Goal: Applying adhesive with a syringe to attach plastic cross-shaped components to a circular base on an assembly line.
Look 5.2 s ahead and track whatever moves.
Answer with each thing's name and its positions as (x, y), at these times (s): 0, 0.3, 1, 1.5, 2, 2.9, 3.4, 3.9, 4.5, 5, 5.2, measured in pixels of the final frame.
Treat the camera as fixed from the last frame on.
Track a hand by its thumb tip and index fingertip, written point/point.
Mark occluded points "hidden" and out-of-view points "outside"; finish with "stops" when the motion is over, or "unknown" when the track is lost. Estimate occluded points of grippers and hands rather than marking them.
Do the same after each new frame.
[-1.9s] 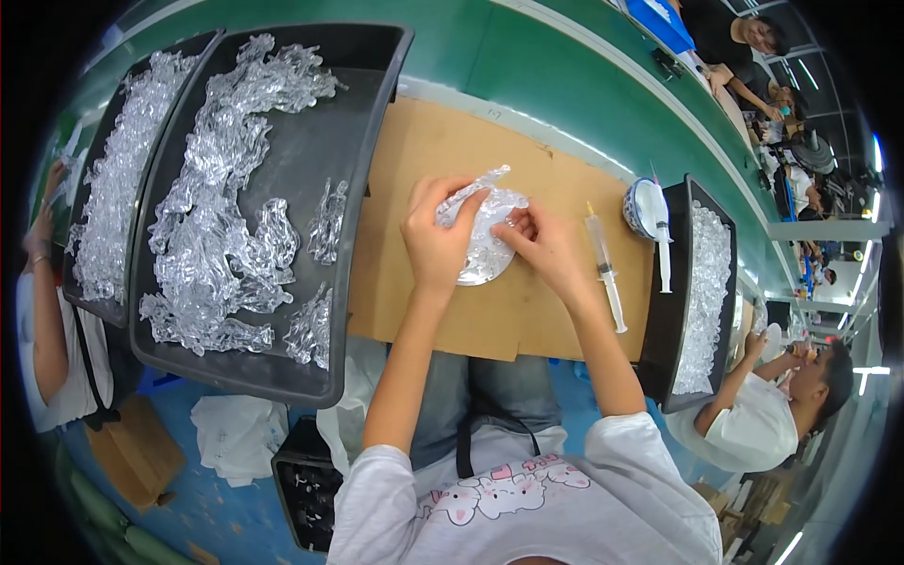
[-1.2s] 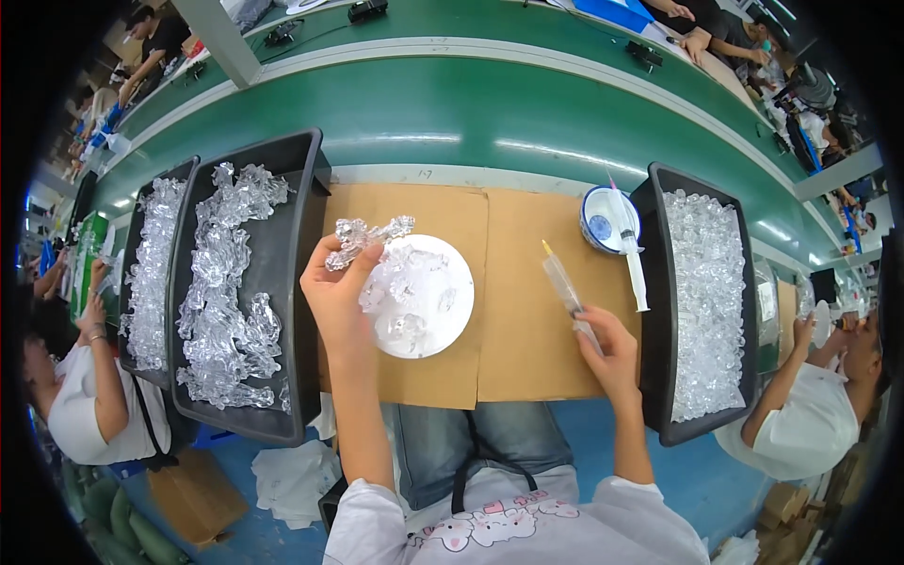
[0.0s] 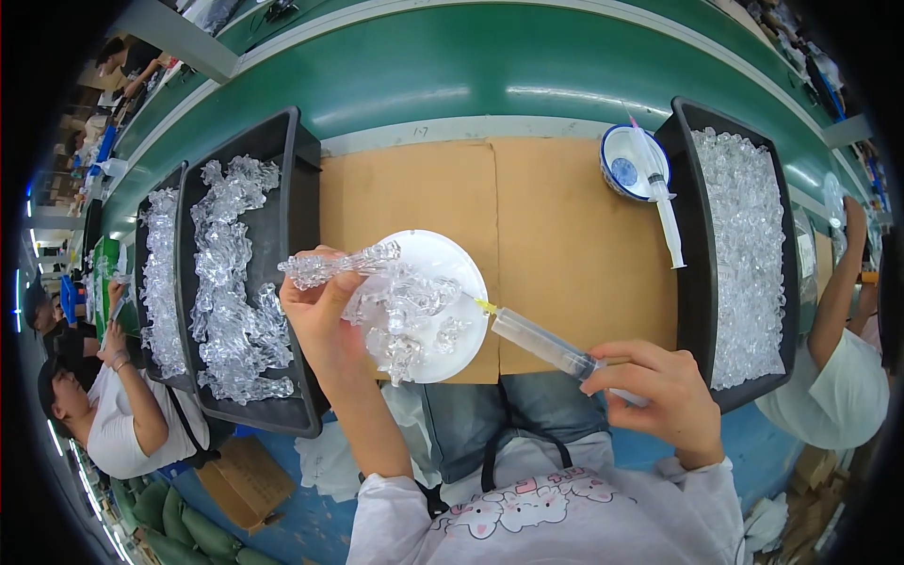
syringe with yellow needle tip: (557, 352) (553, 356) (545, 365) (544, 384) (543, 383) (541, 381) (539, 382) (540, 385) (537, 398) stops
left hand: (343, 279)/(327, 261) (346, 283)/(330, 266) (336, 302)/(324, 282) (327, 280)/(307, 264) (329, 281)/(309, 266) (333, 286)/(313, 275) (331, 288)/(313, 278) (334, 290)/(320, 281) (319, 287)/(318, 277) (327, 287)/(319, 280) (326, 288)/(318, 279)
right hand: (615, 399)/(594, 389) (615, 402)/(594, 393) (612, 409)/(591, 404) (605, 424)/(588, 417) (601, 425)/(586, 416) (610, 429)/(584, 422) (608, 431)/(581, 423) (609, 434)/(583, 425) (611, 444)/(582, 440) stops

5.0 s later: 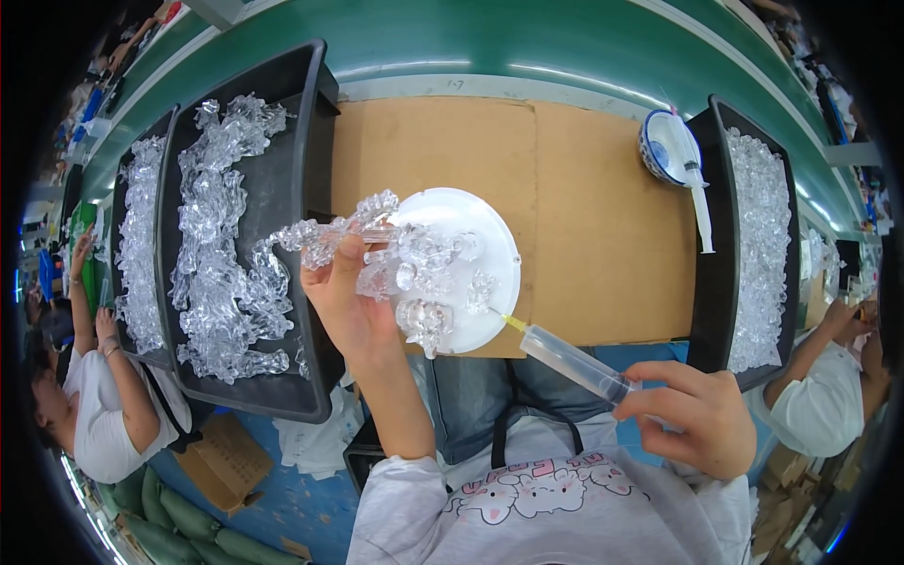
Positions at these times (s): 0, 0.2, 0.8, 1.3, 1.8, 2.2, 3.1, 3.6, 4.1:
syringe with yellow needle tip: (585, 370) (585, 368) (617, 371) (653, 322) (652, 324) (652, 326) (656, 312) (626, 326) (619, 322)
white round base with clear cross and figures: (446, 270) (447, 269) (451, 263) (451, 260) (454, 258) (453, 257) (459, 189) (459, 189) (496, 176)
left hand: (349, 241)/(338, 232) (348, 242)/(338, 230) (328, 234)/(337, 219) (331, 221)/(347, 204) (327, 216)/(353, 204) (326, 217)/(353, 200) (420, 164)/(391, 158) (493, 214)/(510, 174) (495, 212)/(497, 174)
right hand: (650, 420)/(630, 414) (649, 421)/(630, 414) (669, 423)/(656, 414) (684, 396)/(683, 379) (681, 395)/(680, 376) (678, 395)/(679, 377) (680, 373)/(679, 355) (655, 376)/(656, 360) (652, 372)/(654, 356)

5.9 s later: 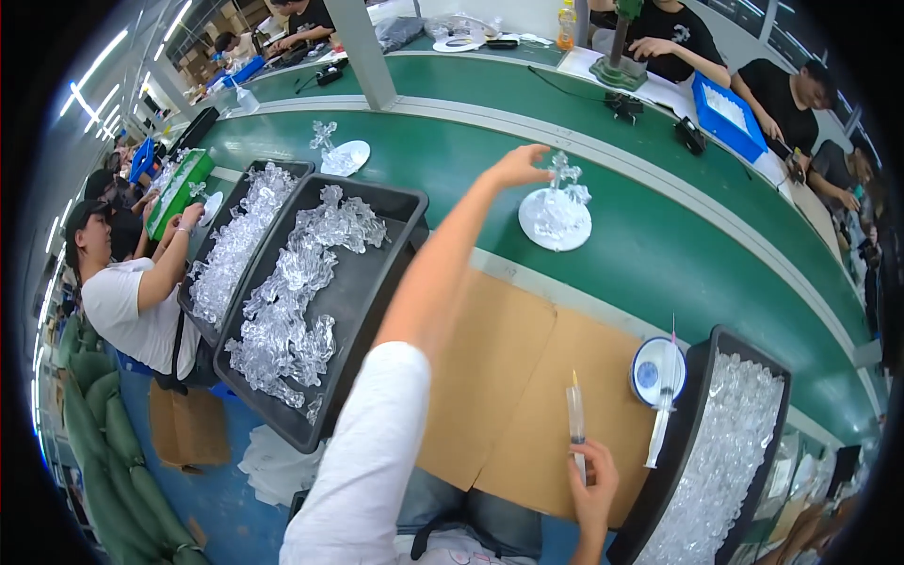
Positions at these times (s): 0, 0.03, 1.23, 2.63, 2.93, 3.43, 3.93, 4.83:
white round base with clear cross and figures: (555, 216) (665, 311) stops
white round base with clear cross and figures: (343, 157) (343, 157) (444, 379) (450, 392) (452, 394) (448, 395) (444, 394) (438, 395)
clear plastic figurine: hidden hidden hidden (548, 392) (540, 395) (518, 371) (499, 373) (510, 376)
left hand: (545, 174)/(542, 152) (544, 174)/(542, 150) (424, 347)/(426, 343) (442, 369)/(439, 359) stops
right hand: (574, 461)/(577, 448) (578, 462)/(581, 449) (531, 356)/(533, 328) (543, 348)/(538, 343) (536, 387)/(550, 365) (510, 368)/(520, 366) (490, 376)/(501, 368) (502, 372)/(511, 370)

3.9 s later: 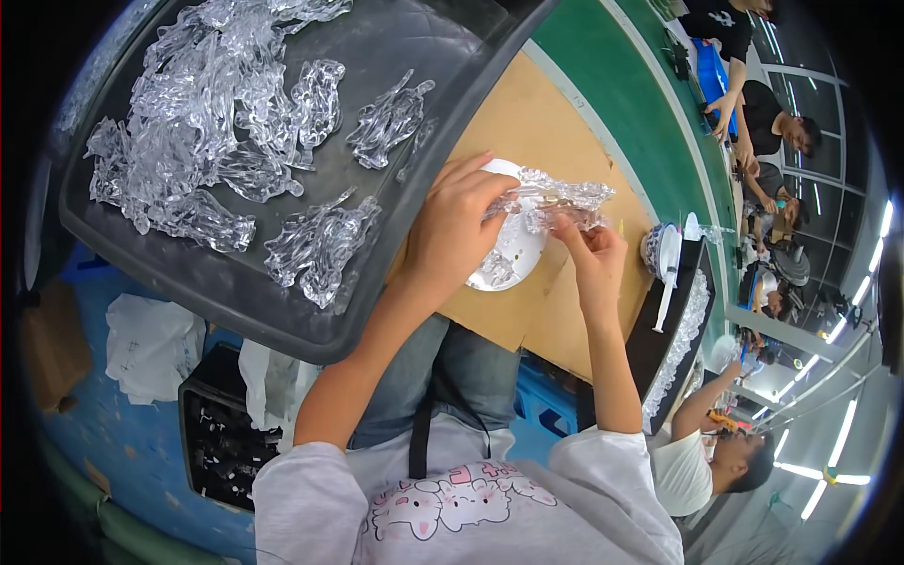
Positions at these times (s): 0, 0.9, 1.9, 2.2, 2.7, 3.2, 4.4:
white round base with clear cross and figures: (507, 232) (506, 233) (504, 235) (477, 224) (475, 192) (474, 195) (509, 214)
clear plastic figurine: (565, 216) (571, 222) (551, 222) (505, 209) (492, 174) (490, 174) (530, 195)
small clear plastic piece: hidden hidden hidden hidden hidden (680, 342) (520, 227)
left hand: (504, 200)/(507, 186) (505, 203)/(512, 186) (499, 204)/(510, 185) (470, 183)/(465, 168) (472, 154)/(461, 140) (472, 158)/(460, 143) (499, 176)/(497, 165)
right hand: (560, 218)/(557, 210) (570, 217)/(562, 214) (539, 231)/(553, 207) (667, 293)/(674, 278) (635, 329)/(642, 316) (679, 344)/(678, 338) (518, 226)/(528, 223)

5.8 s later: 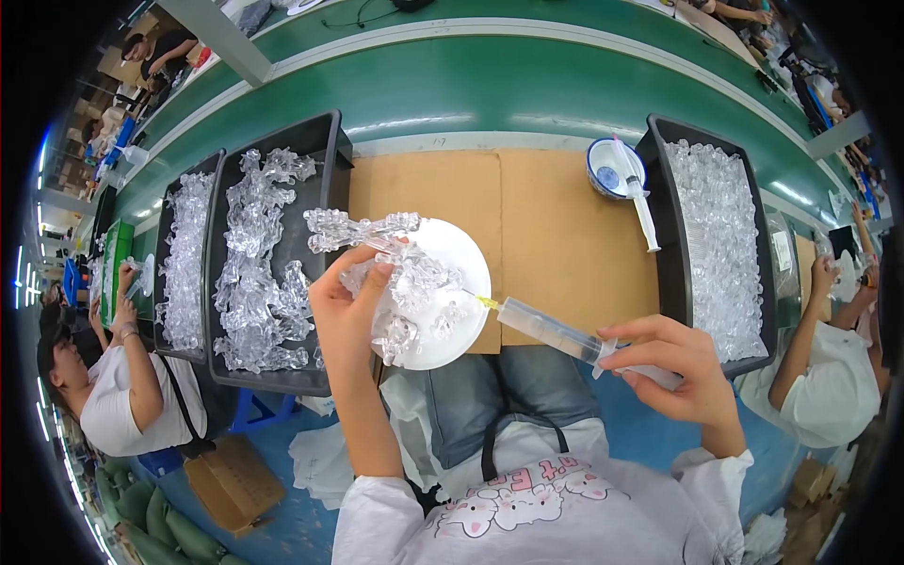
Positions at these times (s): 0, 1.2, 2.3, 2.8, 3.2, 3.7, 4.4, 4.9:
syringe with yellow needle tip: (565, 338) (565, 350) (558, 332) (549, 327) (555, 327) (559, 328) stops
white round base with clear cross and figures: (425, 294) (435, 315) (437, 303) (430, 275) (435, 276) (442, 276) stops
clear plastic figurine: (421, 268) (436, 289) (440, 276) (429, 245) (434, 244) (446, 245) stops
small clear plastic piece: (451, 316) (459, 339) (460, 325) (451, 292) (457, 294) (465, 296) stops
left hand: (387, 264)/(380, 249) (407, 284)/(400, 275) (409, 270)/(403, 265) (399, 242)/(393, 238) (401, 248)/(392, 238) (408, 246)/(400, 238) unknown

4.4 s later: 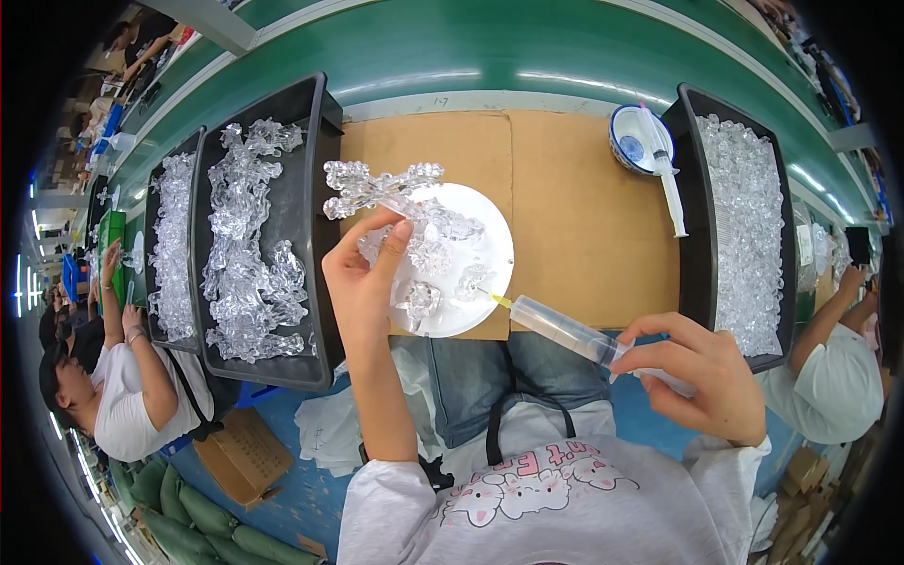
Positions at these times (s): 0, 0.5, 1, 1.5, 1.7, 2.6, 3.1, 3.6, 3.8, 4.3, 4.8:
syringe with yellow needle tip: (579, 336) (577, 342) (581, 343) (568, 355) (566, 356) (607, 247) (588, 220) (562, 167) (562, 167) (562, 167) hidden
white round base with clear cross and figures: (446, 260) (448, 261) (452, 264) (447, 261) (448, 259) (455, 235) (457, 172) (448, 205) (447, 211) (453, 215) (454, 216)
clear plastic figurine: (448, 224) (448, 224) (453, 225) (444, 222) (444, 220) (434, 198) (441, 151) (434, 189) (438, 192) (480, 164) (498, 167)
small clear plastic piece: (473, 283) (475, 284) (479, 287) (473, 280) (472, 277) (468, 247) (479, 179) (470, 212) hidden hidden hidden
right hand: (657, 380)/(629, 370) (659, 387)/(629, 377) (668, 392)/(635, 380) (660, 403)/(624, 393) (661, 402)/(624, 393) (628, 302)/(628, 274) (604, 261)/(603, 239) (527, 232)/(525, 194) (451, 209)/(436, 176) (488, 176)/(479, 154) (500, 177)/(501, 153)

